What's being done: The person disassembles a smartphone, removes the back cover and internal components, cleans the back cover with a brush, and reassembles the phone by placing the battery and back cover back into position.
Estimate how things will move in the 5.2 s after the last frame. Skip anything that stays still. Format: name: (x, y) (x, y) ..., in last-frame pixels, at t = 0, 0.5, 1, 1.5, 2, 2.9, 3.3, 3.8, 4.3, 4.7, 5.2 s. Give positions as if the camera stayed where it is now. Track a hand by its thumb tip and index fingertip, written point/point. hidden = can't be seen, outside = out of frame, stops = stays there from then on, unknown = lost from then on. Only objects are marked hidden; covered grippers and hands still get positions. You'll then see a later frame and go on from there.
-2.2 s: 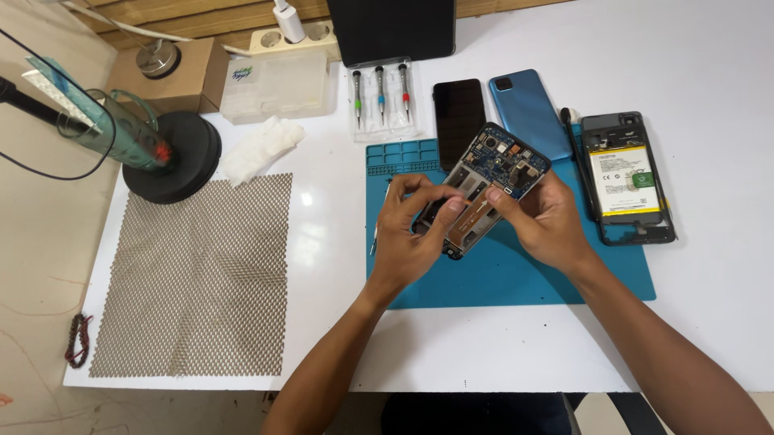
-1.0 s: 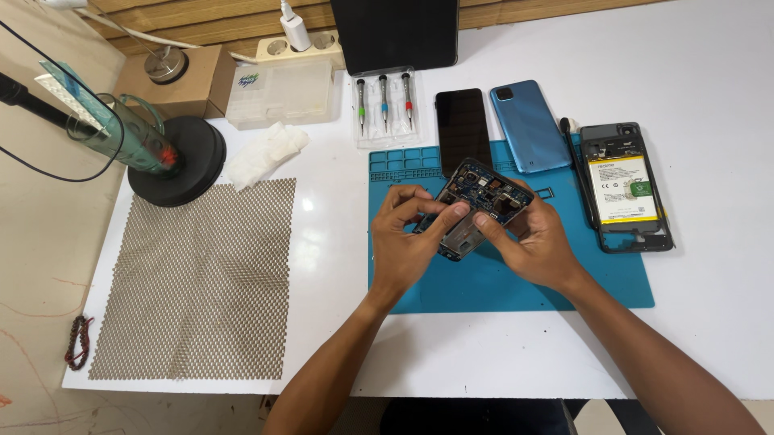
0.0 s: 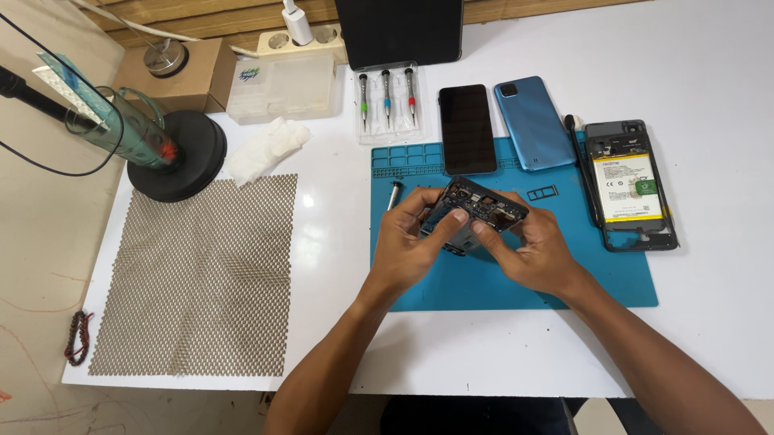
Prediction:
opened phone chassis with circuit board: (472, 215) (475, 217) (474, 221) (487, 198) (470, 231) (503, 247) (502, 247) (501, 243) (505, 250) (505, 250) (491, 250)
white and yellow phone battery: (628, 188) (628, 188) (628, 188) (628, 188) (628, 188) (628, 188) (628, 188) (635, 190) (596, 189) (497, 230) (477, 248)
blue pry pick: hidden hidden hidden (525, 223) (531, 219) (573, 230) stops
left hand: (462, 215)/(464, 207) (464, 217)/(466, 199) (463, 217)/(464, 210) (488, 224)/(467, 180) (449, 239)/(446, 211) (482, 256)/(478, 215) (489, 252)/(478, 218) (493, 285)/(476, 218) (505, 261)/(486, 189) (491, 265)/(492, 220) (469, 284)/(472, 240)
right hand: (476, 231)/(472, 202) (483, 224)/(476, 201) (477, 228)/(471, 200) (513, 190)/(500, 174) (527, 236)/(527, 219) (582, 208)/(660, 147) (603, 197)/(632, 157) (600, 192)/(634, 133) (604, 168)/(620, 136) (515, 222)/(513, 197) (516, 227)/(514, 211)

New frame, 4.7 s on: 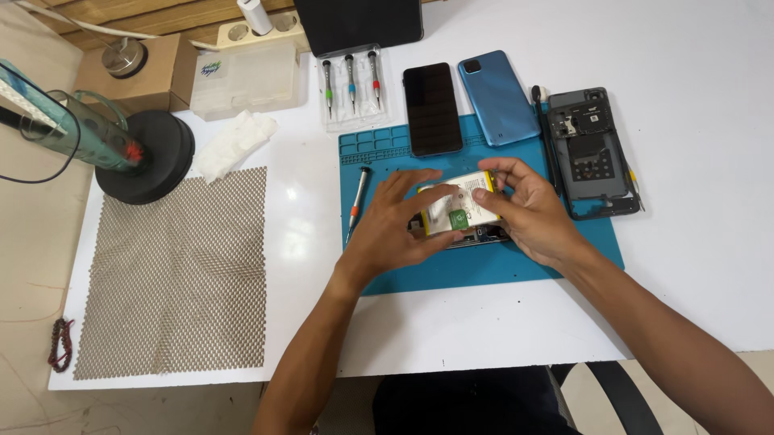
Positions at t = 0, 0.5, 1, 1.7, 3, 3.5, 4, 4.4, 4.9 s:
white and yellow phone battery: (458, 203) (442, 223) (441, 224) (444, 223) (443, 215) stops
black plastic phone midframe: (591, 153) (591, 153) (591, 153) (591, 153) (525, 184) (461, 184) (468, 194) (459, 199) (462, 210)
left hand: (456, 239)/(454, 194) (437, 260)/(438, 216) (440, 267)/(446, 219) (440, 243)/(446, 221) (473, 222)/(439, 164) (477, 244)/(427, 161) (457, 247)/(440, 166) (436, 255)/(440, 169) (425, 256)/(439, 174)
right hand: (478, 195)/(476, 171) (480, 200)/(479, 185) (485, 222)/(478, 211) (506, 191)/(507, 178) (518, 163)/(530, 141) (484, 194)/(510, 155) (488, 192)/(501, 155) (495, 190)/(501, 181) (576, 121)/(572, 119)

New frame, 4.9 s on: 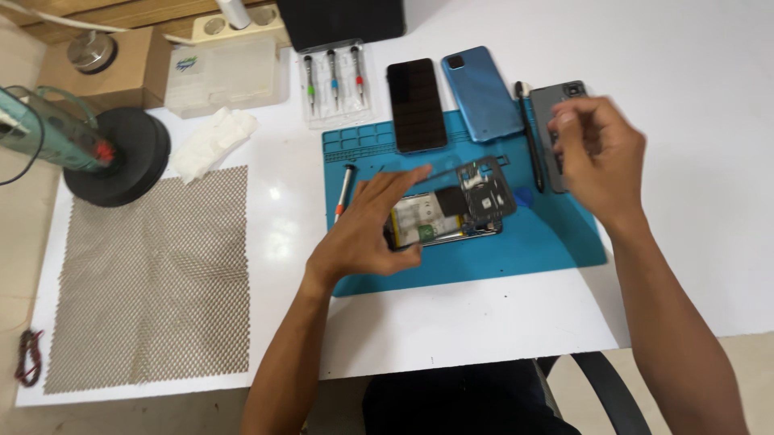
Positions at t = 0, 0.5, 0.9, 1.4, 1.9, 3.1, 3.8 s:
black plastic phone midframe: (450, 207) (483, 244) (484, 251) (484, 251) (484, 251) (484, 251) (479, 237)
left hand: (413, 254)/(426, 170) (445, 289)/(469, 221) (465, 289)/(474, 219) (436, 193)/(445, 184) (437, 195)/(442, 175) (449, 206)/(449, 193) (444, 200)/(445, 193)
right hand: (561, 115)/(556, 113) (607, 126)/(610, 119) (568, 161)/(566, 152) (469, 187)/(466, 177) (454, 209)/(446, 195) (464, 206)/(460, 196) (520, 232)/(507, 214)

